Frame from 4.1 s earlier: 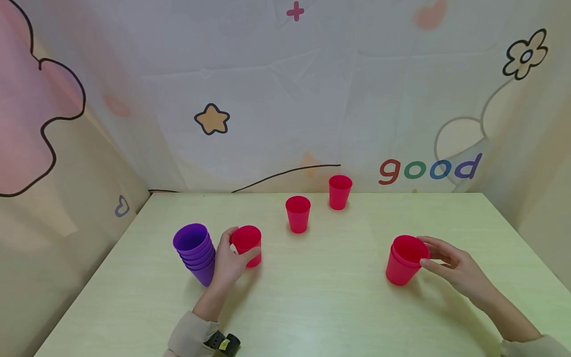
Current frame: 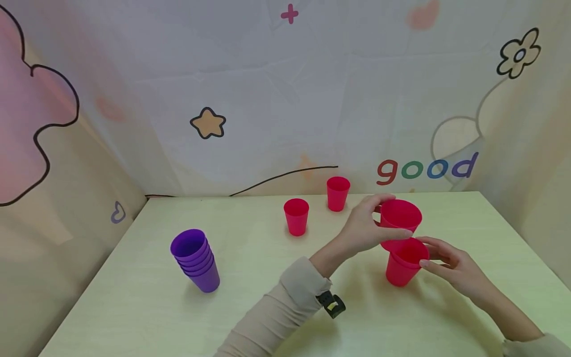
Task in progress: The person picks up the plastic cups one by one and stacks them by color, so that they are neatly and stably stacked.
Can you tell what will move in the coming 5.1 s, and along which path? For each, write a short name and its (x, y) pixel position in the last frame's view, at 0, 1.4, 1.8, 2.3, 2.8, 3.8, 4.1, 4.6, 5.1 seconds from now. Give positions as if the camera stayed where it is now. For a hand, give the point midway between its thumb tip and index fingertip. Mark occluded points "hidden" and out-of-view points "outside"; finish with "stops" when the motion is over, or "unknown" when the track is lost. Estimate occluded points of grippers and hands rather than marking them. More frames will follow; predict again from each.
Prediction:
red plastic cup: (399, 223) (411, 238) (410, 244) (410, 248) stops
left hand: (397, 212) (406, 227) (405, 235) (404, 239) (403, 240) (371, 242) (361, 240) (332, 225) (304, 210)

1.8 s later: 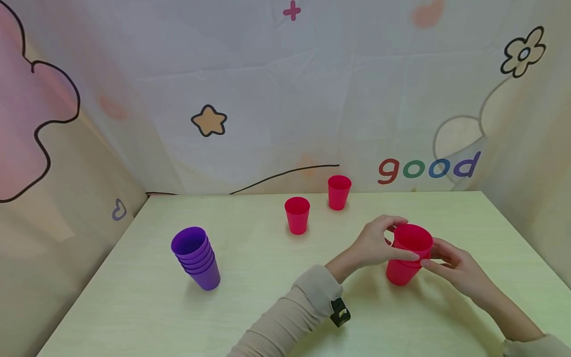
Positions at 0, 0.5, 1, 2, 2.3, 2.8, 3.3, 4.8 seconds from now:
left hand: (406, 234) (406, 238) (405, 240) (372, 242) (362, 240) (333, 224) (305, 209) (299, 205)

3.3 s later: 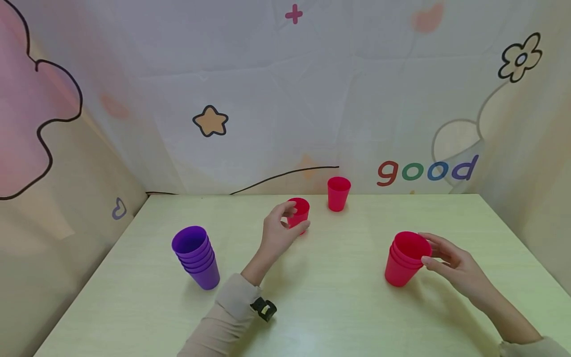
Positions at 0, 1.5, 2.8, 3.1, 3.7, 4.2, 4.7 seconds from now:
red plastic cup: (299, 214) (298, 215) (314, 219) (322, 218) (340, 215) (356, 212) (373, 211)
left hand: (304, 210) (299, 206) (316, 209) (323, 208) (338, 205) (352, 204) (367, 203)

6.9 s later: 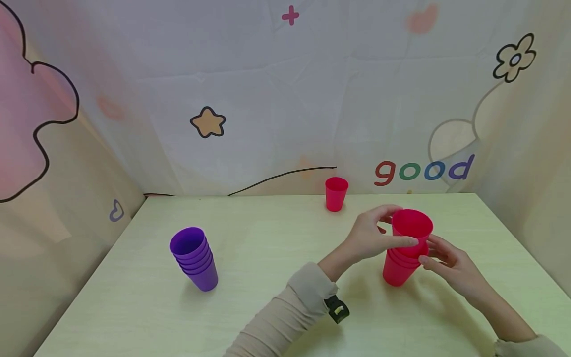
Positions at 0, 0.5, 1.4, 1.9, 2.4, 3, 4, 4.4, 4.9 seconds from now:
red plastic cup: (410, 232) (411, 239) stops
left hand: (404, 221) (404, 229) (403, 236) (381, 233) (348, 220) (329, 199) (337, 183) stops

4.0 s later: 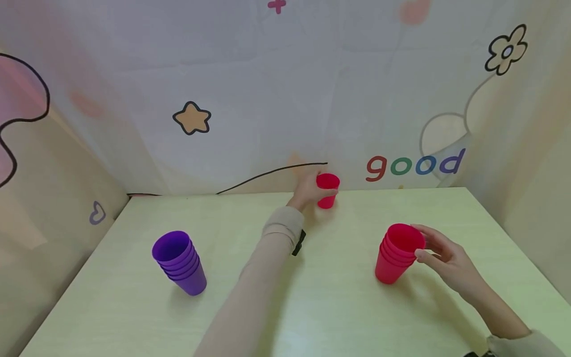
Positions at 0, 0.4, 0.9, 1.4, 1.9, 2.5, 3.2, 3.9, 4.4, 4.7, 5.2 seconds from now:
red plastic cup: (327, 190) (326, 191) (324, 192) (327, 195) (336, 203) (348, 204) (365, 208) (380, 205) (396, 212) (403, 216) (404, 226)
left hand: (328, 179) (329, 180) (327, 181) (330, 185) (338, 192) (347, 193) (362, 195) (374, 192) (388, 197) (397, 202) (399, 213)

